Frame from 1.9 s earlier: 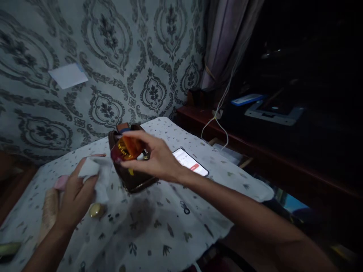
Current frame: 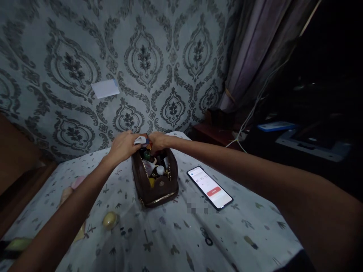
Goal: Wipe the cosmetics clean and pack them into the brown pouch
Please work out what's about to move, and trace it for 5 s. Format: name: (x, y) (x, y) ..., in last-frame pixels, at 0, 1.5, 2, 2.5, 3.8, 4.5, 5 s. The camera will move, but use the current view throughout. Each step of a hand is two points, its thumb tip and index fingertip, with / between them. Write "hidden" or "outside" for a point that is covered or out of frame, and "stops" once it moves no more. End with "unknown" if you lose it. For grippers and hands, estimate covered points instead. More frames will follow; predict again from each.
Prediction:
white wiping cloth: (140, 141) (142, 141) (89, 147) (65, 179) (106, 231) (108, 217) (110, 210)
pink round jar: (78, 182) (78, 182) (78, 182) (78, 182) (116, 222) (100, 237) (121, 220)
left hand: (140, 144)/(140, 142) (142, 146)/(140, 144) (96, 148)/(95, 153) (70, 178)/(71, 176) (115, 240)/(118, 210) unknown
right hand: (153, 155)/(151, 148) (157, 157)/(152, 152) (151, 139)/(149, 140) (119, 217)/(117, 219) (116, 236)/(114, 217) outside/(106, 222) (108, 246)/(114, 211)

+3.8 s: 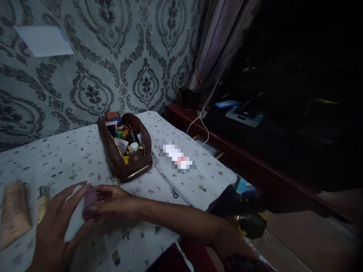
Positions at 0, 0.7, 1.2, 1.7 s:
white wiping cloth: (75, 212) (77, 199) (79, 193) (79, 202)
pink round jar: (90, 202) (73, 220) (95, 200) (100, 198)
right hand: (87, 212)/(85, 197) (81, 252)/(75, 204) (81, 224)/(85, 193) (83, 217)/(92, 192)

